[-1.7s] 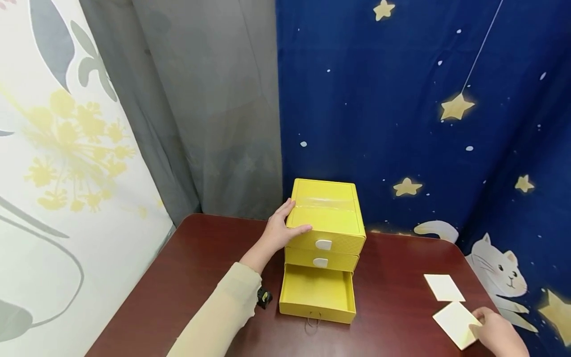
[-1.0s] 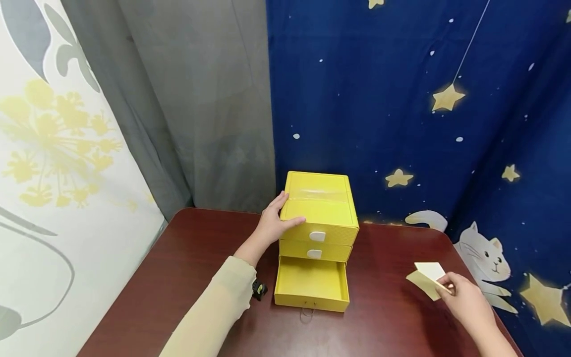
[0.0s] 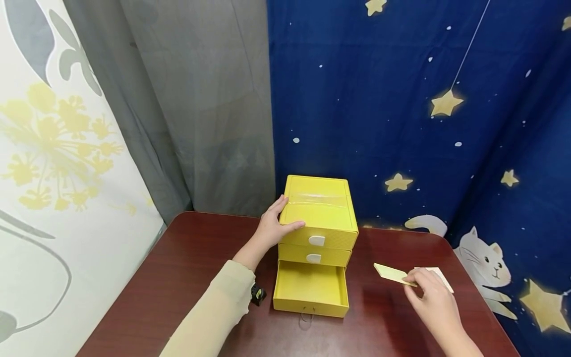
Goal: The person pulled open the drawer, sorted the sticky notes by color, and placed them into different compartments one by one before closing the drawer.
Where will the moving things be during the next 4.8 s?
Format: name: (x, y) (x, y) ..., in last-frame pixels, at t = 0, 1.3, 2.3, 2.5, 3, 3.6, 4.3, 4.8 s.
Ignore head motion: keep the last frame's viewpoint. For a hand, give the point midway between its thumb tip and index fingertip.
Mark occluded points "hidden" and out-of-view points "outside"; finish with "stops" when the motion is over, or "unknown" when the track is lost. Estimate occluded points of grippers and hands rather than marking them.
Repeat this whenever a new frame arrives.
pale yellow sticky note pad: (395, 275) (347, 280) (332, 279) (330, 281) (327, 280) (324, 282) stops
right hand: (403, 286) (354, 290) (334, 286) (333, 288) (331, 287) (327, 287) (324, 289) (322, 290)

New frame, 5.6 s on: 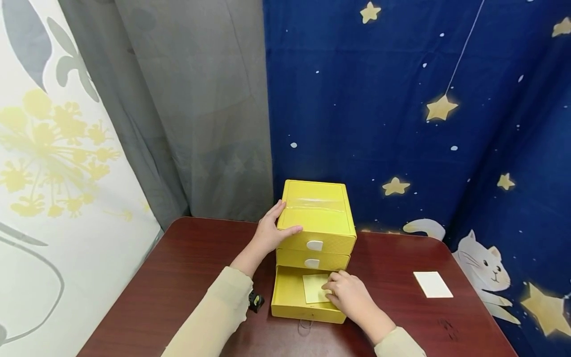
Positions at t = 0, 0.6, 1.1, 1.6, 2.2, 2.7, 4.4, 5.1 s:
right hand: (320, 294) (327, 291) (345, 289) (379, 279) (410, 277) (429, 280) (430, 293) (434, 290)

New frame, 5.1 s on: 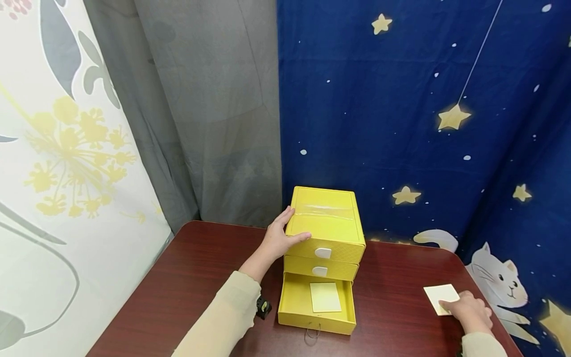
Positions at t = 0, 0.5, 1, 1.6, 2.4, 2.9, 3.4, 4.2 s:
pale yellow sticky note pad: (443, 299) (441, 297) (438, 295) (424, 288) (411, 281) (389, 285) (366, 291) (339, 297)
right hand: (446, 303) (452, 301) (444, 293) (425, 290) (411, 288) (393, 294) (369, 300) (340, 303)

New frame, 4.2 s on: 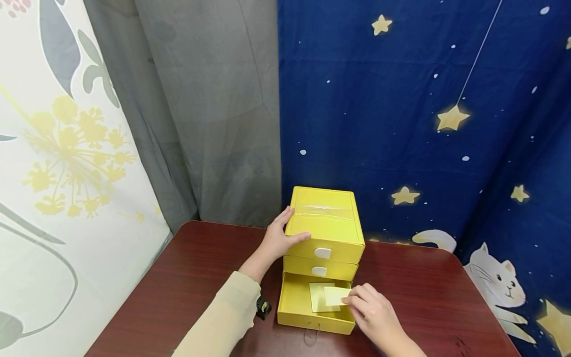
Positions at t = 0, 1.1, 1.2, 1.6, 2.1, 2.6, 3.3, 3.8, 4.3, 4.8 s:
pale yellow sticky note pad: (338, 297) (306, 295) (305, 295) (302, 295) (301, 293) (302, 299) stops
right hand: (340, 303) (307, 298) (306, 298) (303, 298) (300, 301) (303, 302) (326, 318) (342, 323) (347, 326) (346, 326)

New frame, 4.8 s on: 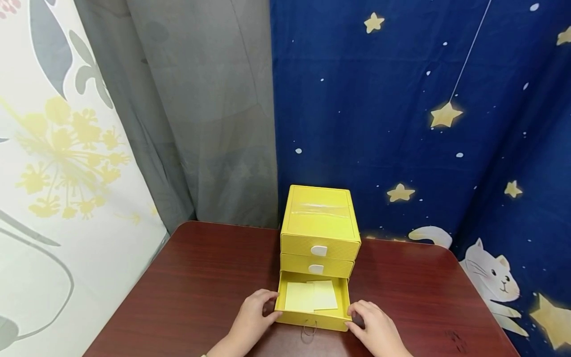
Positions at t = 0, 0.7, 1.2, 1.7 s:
yellow drawer with paperclip handle: (313, 303) (314, 296) (314, 289) hidden
left hand: (275, 306) (275, 291) (275, 276) unknown
right hand: (343, 323) (344, 303) (343, 284) unknown

